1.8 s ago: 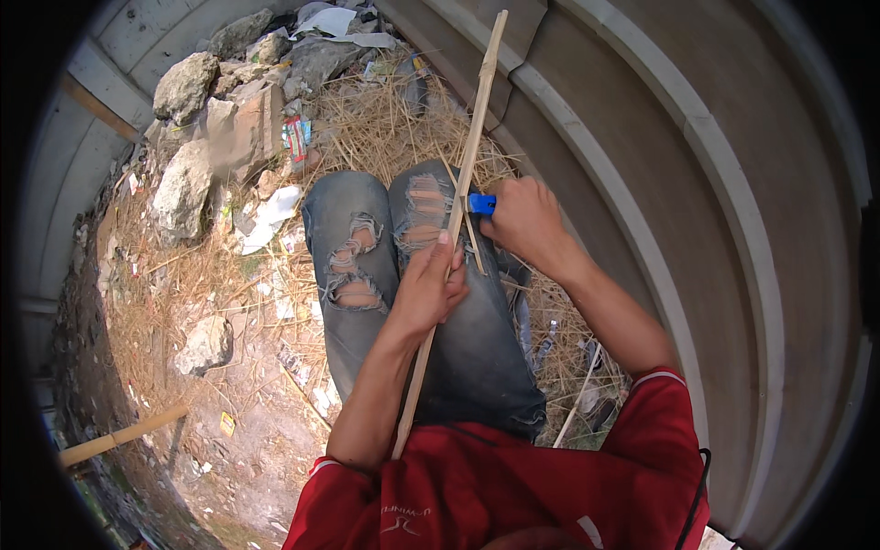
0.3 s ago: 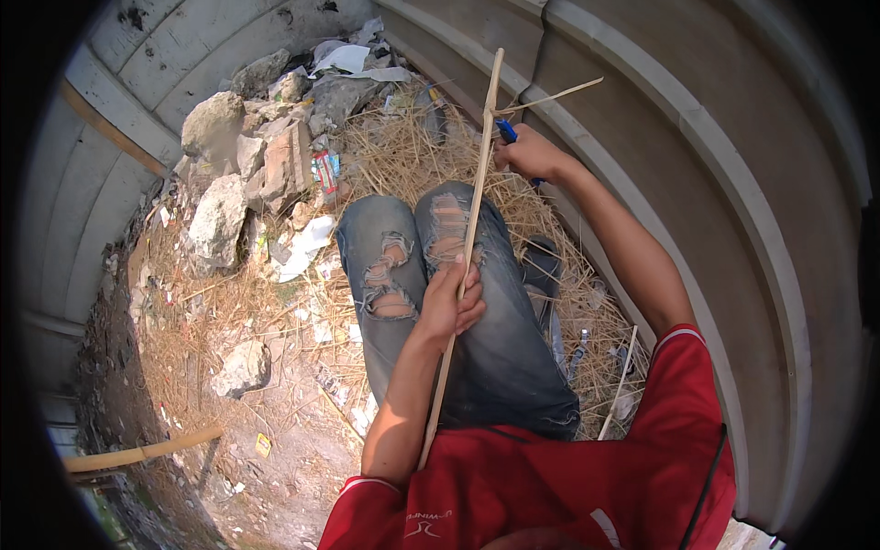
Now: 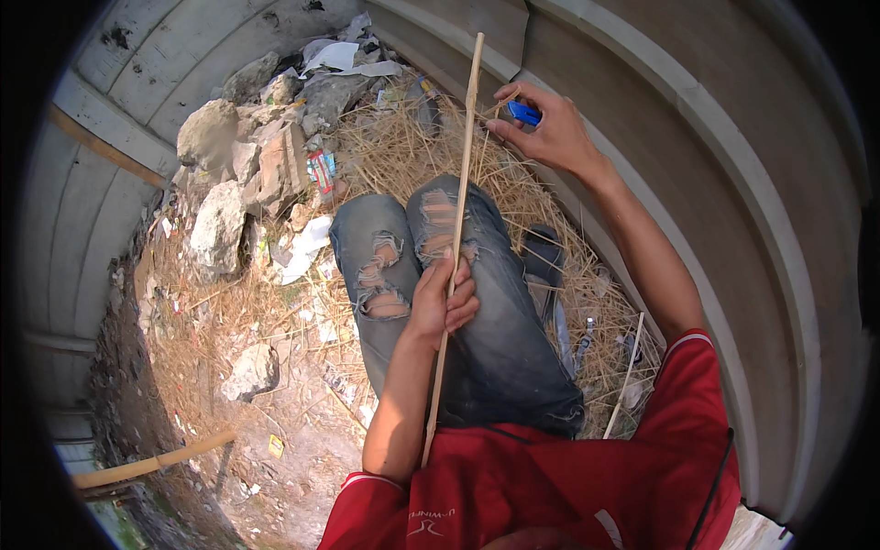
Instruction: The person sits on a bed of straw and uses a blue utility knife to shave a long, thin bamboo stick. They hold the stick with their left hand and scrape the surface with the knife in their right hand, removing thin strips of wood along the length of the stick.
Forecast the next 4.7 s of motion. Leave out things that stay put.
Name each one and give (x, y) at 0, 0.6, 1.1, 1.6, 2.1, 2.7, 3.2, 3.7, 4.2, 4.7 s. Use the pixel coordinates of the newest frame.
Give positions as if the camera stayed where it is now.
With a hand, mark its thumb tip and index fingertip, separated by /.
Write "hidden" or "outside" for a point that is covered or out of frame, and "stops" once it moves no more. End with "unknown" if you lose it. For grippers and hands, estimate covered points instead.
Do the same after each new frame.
long thin bamboo stick: (458, 241) (444, 238) (445, 245) (453, 249) (465, 231) (484, 237) (525, 245) (516, 264) (472, 243) (482, 230)
blue utility knife: (525, 114) (545, 75) (476, 229) (467, 231) (559, 75) (551, 225) (587, 233) (624, 212) (514, 219) (509, 132)
left hand: (446, 249)/(459, 279) (434, 252)/(440, 284) (433, 242)/(441, 274) (439, 240)/(451, 272) (449, 249)/(468, 281) (485, 194)/(498, 221) (566, 246)/(544, 245) (534, 222)/(536, 245) (467, 204)/(484, 232) (475, 205)/(493, 232)
right hand: (499, 126)/(503, 111) (527, 46)/(507, 56) (497, 230)/(503, 225) (492, 230)/(493, 216) (570, 99)/(571, 100) (543, 234)/(559, 234) (582, 242)/(593, 227) (612, 216)/(615, 215) (505, 230)/(528, 226) (495, 148)/(529, 158)

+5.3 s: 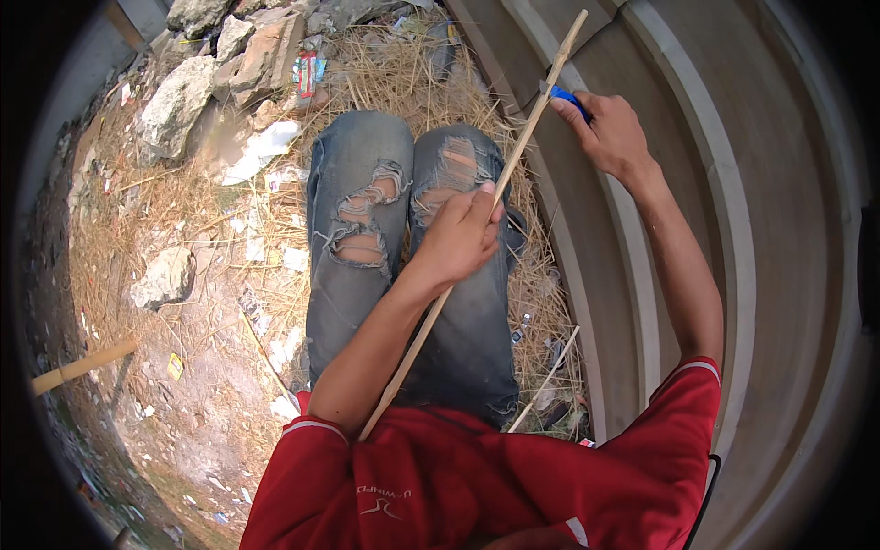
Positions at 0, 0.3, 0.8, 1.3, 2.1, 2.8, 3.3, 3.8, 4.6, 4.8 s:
long thin bamboo stick: (492, 206) (509, 206) (489, 193) (490, 192) hidden (417, 113) (526, 70) (542, 139) (510, 3) (475, 8)
blue utility knife: (569, 102) (609, 75) (595, 95) (578, 52) (617, 138) (485, 36) outside (561, 115) outside outside
right hand: (556, 102)/(580, 121) (585, 76)/(610, 96) (568, 104)/(596, 114) (575, 57)/(575, 53) (588, 134)/(580, 130) (449, 13)/(436, 31) outside (584, 135)/(583, 127) outside outside

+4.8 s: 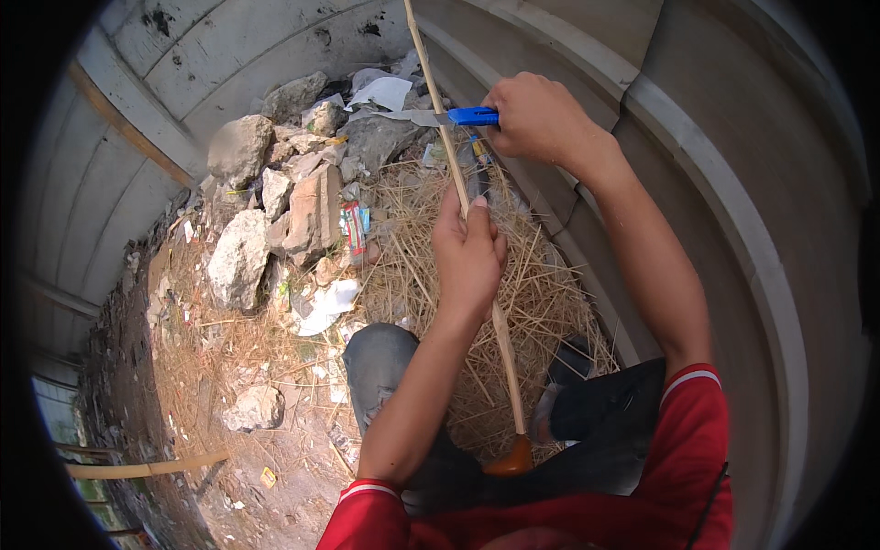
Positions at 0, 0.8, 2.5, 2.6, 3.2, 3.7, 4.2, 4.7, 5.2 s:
long thin bamboo stick: (463, 199) (487, 225) (445, 251) (450, 249) (449, 253) (438, 243) (468, 243) (489, 243) (496, 237)
blue utility knife: (474, 117) (483, 186) (453, 147) (457, 139) (457, 114) (471, 108) (470, 104) (487, 90) (513, 89)
left hand: (486, 196)/(487, 185) (492, 239)/(474, 210) (457, 286)/(437, 246) (460, 288)/(439, 248) (465, 298)/(446, 260) (458, 287)/(435, 253) (486, 302)/(464, 271) (506, 315)/(482, 276) (515, 324)/(489, 285)
right hand: (499, 130)/(503, 124) (503, 197)/(504, 192) (480, 150)/(480, 143) (482, 145)/(482, 139) (469, 131)/(469, 129) (464, 118)/(463, 101) (453, 116)/(450, 99) (469, 95)/(472, 104) (497, 78)/(498, 78)

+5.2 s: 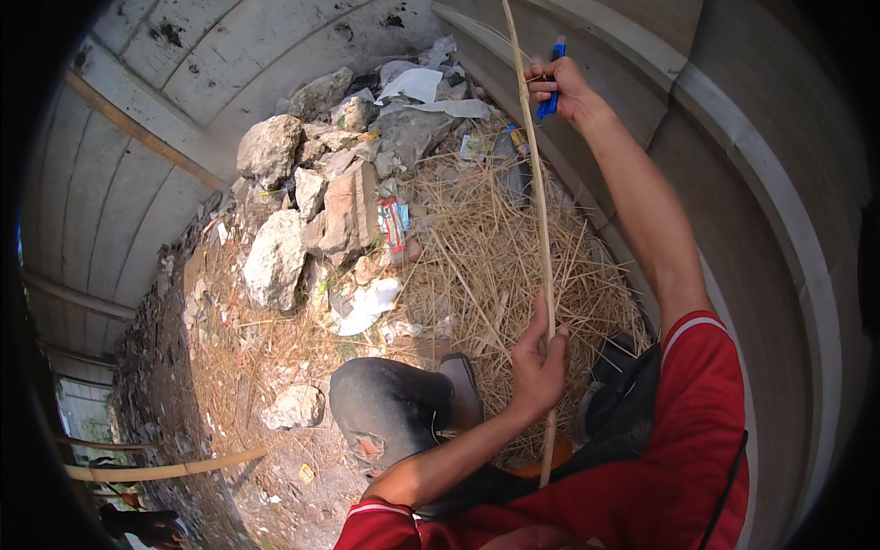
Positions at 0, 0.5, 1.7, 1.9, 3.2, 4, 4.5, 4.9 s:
long thin bamboo stick: (545, 241) (557, 240) (500, 221) (528, 247) (475, 228) (472, 252) (529, 274) (508, 270)
blue utility knife: (553, 78) (566, 54) (515, 228) (518, 181) (505, 191) (475, 176) (525, 108) (533, 111)
left hand: (563, 332)/(538, 291) (568, 343)/(561, 302) (519, 250)/(522, 233) (541, 273)/(540, 252) (489, 242)/(497, 232) (487, 261)/(490, 247) (540, 335)/(528, 300) (507, 320)/(522, 293)
right hand: (535, 67)/(536, 67) (549, 31)/(555, 36) (534, 241)/(540, 228) (544, 201)/(547, 189) (515, 209)/(523, 197) (503, 178)/(503, 169) (544, 104)/(548, 105) (521, 136)/(538, 144)

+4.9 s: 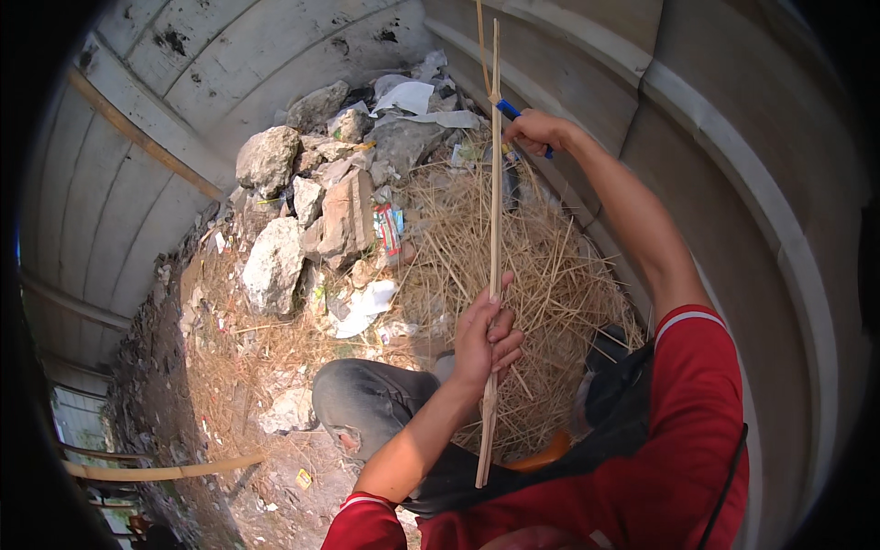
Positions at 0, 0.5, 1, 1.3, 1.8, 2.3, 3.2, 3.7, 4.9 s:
long thin bamboo stick: (495, 254) (486, 266) (533, 243) (531, 229) (507, 220) (505, 234) (538, 207) (371, 239) (253, 175)
blue utility knife: (514, 115) (499, 124) (512, 94) (518, 89) (506, 48) (550, 30) (509, 53) (484, 142) (553, 231)
left hand: (496, 299)/(509, 276) (491, 294)/(501, 278) (546, 325)/(553, 308) (558, 343)/(566, 346) (538, 332)/(541, 342) (533, 345)/(535, 356) (554, 306)/(575, 290) (426, 244)/(413, 239) (294, 168)/(346, 156)
right hand: (504, 138)/(520, 145) (496, 139)/(492, 117) (500, 105)/(504, 115) (494, 80)/(493, 92) (480, 28)/(474, 43) (534, 40)/(551, 49) (478, 30)/(466, 49) (463, 111)/(458, 131) (521, 249)/(532, 237)

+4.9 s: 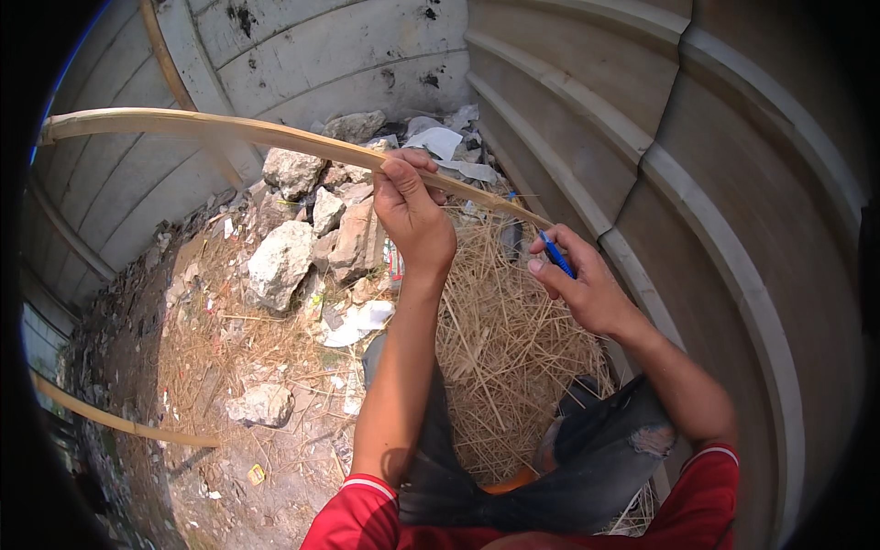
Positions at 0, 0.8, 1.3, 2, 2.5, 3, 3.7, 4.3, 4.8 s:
long thin bamboo stick: (351, 154) (506, 268) (508, 284) (502, 281) (504, 285) (508, 286) (512, 290) (496, 295) (485, 260)
blue utility knife: (557, 256) (542, 288) (534, 304) (554, 293) (544, 303) (530, 311) (524, 327) (532, 306) (511, 296)
left hand: (390, 158)/(422, 165) (495, 178)/(509, 203) (501, 189)/(512, 215) (502, 192)/(510, 219) (503, 194)/(511, 221) (506, 198)/(513, 222) (510, 199)/(517, 224) (493, 196)/(501, 221) (480, 195)/(489, 220)
right hand: (532, 263)/(539, 261) (526, 294)/(540, 298) (523, 313)/(548, 324) (532, 314)/(545, 314) (516, 322)/(520, 311) (521, 325)/(523, 309) (520, 337)/(525, 311) (505, 327)/(514, 310) (490, 313)/(505, 310)

